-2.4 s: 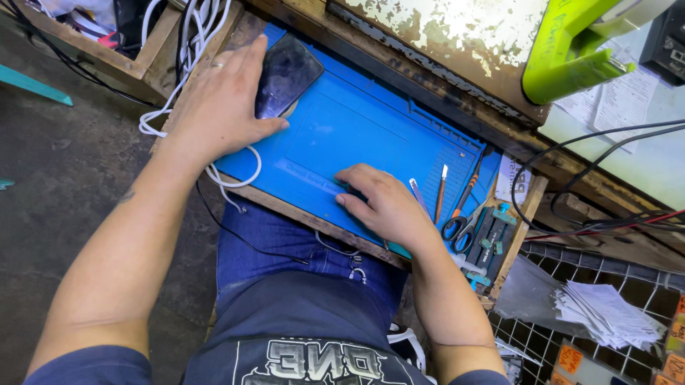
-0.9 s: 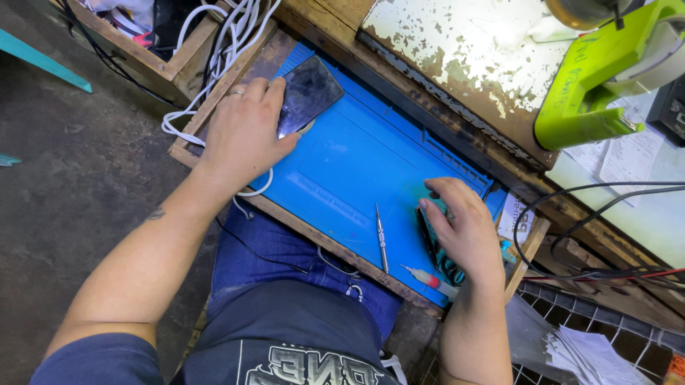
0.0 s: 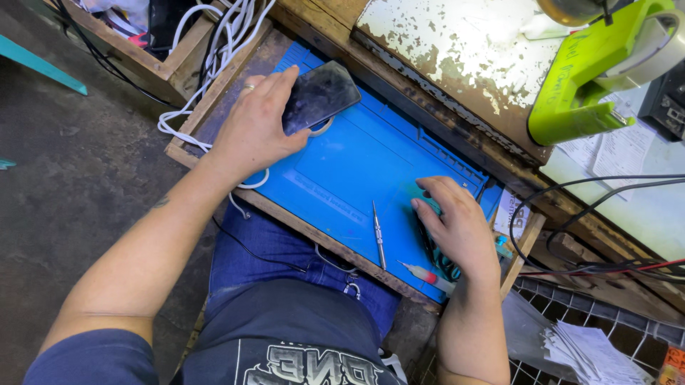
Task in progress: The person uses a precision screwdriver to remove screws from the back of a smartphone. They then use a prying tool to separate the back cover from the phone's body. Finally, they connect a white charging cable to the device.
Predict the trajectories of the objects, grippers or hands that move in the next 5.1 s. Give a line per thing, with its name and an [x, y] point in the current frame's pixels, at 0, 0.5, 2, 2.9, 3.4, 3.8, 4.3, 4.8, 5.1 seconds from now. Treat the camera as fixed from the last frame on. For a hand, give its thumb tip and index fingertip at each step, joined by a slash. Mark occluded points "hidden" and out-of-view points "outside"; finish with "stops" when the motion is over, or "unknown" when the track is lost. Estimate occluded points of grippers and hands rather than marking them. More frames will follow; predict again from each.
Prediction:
left hand: [315, 131]/[300, 55] [298, 138]/[288, 69] [340, 139]/[320, 48] [352, 179]/[348, 133] [483, 140]/[453, 146] [469, 163]/[447, 159] [479, 166]/[456, 160] [478, 159]/[463, 152] [458, 168]/[452, 149]
right hand: [415, 203]/[420, 185] [408, 205]/[413, 185] [408, 207]/[414, 184] [407, 211]/[411, 188] [496, 198]/[509, 183] [474, 214]/[506, 181] [481, 215]/[530, 179] [483, 205]/[537, 167] [477, 193]/[532, 155]

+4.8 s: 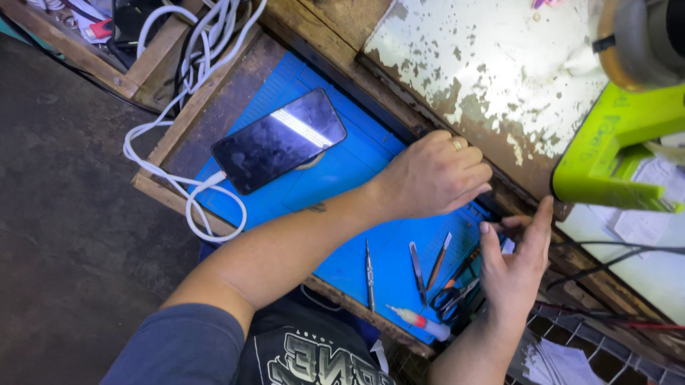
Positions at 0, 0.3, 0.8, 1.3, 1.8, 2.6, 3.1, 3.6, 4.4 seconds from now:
left hand: [488, 192]/[473, 182] [466, 200]/[461, 179] [301, 140]/[298, 86] [307, 145]/[308, 89] [311, 143]/[305, 111] [308, 144]/[306, 89] [307, 143]/[304, 93] [295, 152]/[282, 73] [306, 149]/[300, 70]
right hand: [486, 228]/[551, 198] [482, 215]/[548, 185] [472, 206]/[537, 175] [478, 202]/[542, 169] [482, 200]/[545, 167] [476, 204]/[541, 170] [476, 205]/[542, 171] [475, 207]/[542, 172] [472, 209]/[540, 174]

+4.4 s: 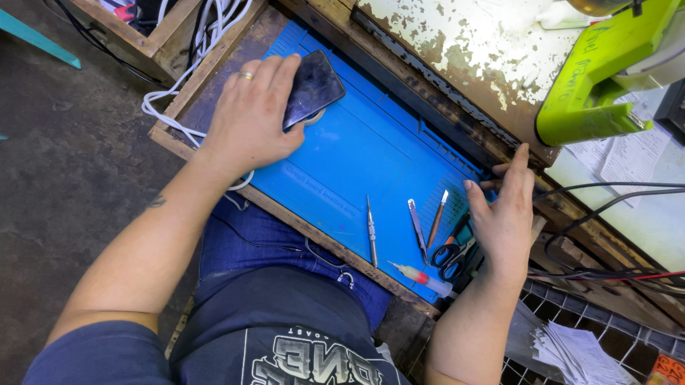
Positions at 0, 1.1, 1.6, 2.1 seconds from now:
black smartphone: [290, 99] [299, 96] [282, 75] [272, 88]
left hand: [307, 121]/[300, 43] [321, 131]/[293, 41] [311, 96]/[274, 22] [309, 108]/[269, 24]
right hand: [468, 185]/[530, 144] [466, 187]/[521, 146] [464, 190]/[514, 148] [462, 188]/[509, 147]

